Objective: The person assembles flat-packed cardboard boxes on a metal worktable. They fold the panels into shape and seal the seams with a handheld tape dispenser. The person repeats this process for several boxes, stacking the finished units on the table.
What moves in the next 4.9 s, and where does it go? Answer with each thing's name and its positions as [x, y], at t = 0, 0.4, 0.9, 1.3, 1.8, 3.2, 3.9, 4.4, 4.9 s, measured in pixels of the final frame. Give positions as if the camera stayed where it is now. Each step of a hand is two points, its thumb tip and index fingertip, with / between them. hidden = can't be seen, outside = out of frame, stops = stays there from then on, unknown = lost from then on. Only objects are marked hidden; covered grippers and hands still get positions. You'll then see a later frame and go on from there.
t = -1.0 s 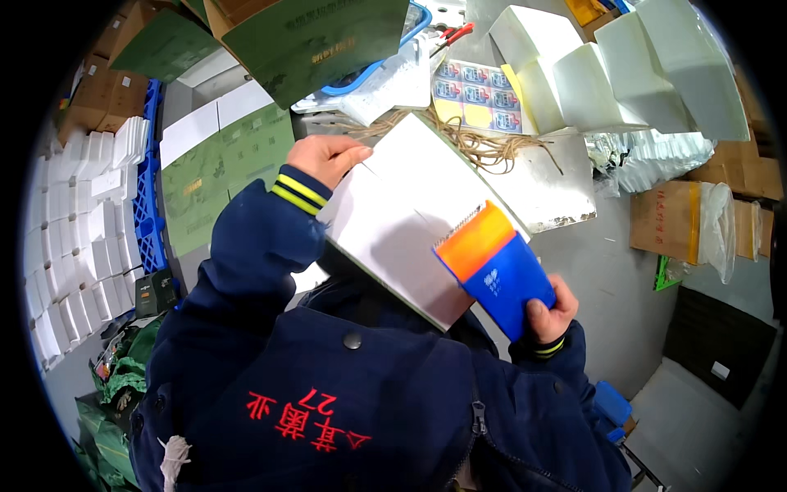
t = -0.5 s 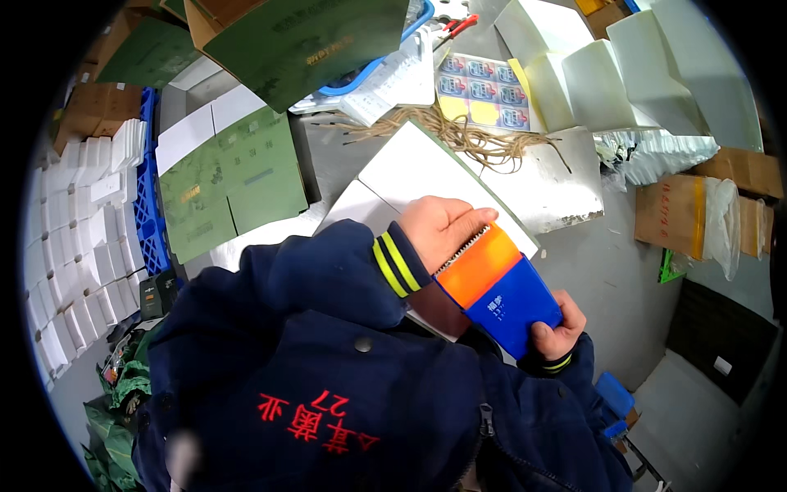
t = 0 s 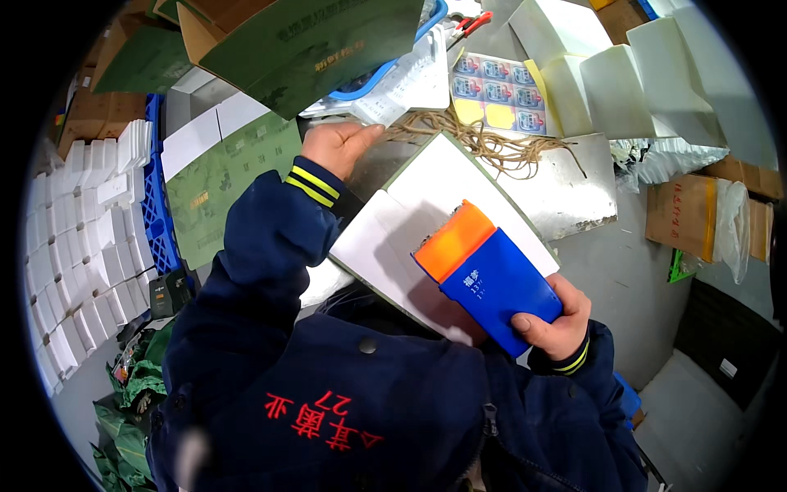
green cardboard box with white bottom: [437, 228] [439, 229] [476, 244] [502, 273] [492, 267] [433, 268] [422, 281] [437, 268] [438, 259]
blue and orange tape dispenser: [487, 277] [486, 278] [483, 273] [532, 328] [526, 326] [563, 218] stops
tan rope handle: [494, 144] [494, 144] [494, 144] [494, 144] [494, 144] [494, 144] [490, 144] [590, 82] [629, 100]
left hand: [383, 132]/[367, 156] [395, 170]/[392, 162] [408, 258]/[447, 177] [418, 272]/[450, 176] [485, 323]/[532, 288] [237, 295]/[278, 261] [338, 287]/[325, 257] [344, 272]/[324, 231] [344, 254]/[324, 212]
right hand: [514, 319]/[527, 303] [508, 323]/[525, 305] [511, 317]/[521, 306] [549, 358]/[555, 340] [539, 352]/[545, 336] [483, 262]/[481, 241] [528, 148]/[534, 148] [686, 36]/[664, 23] unknown

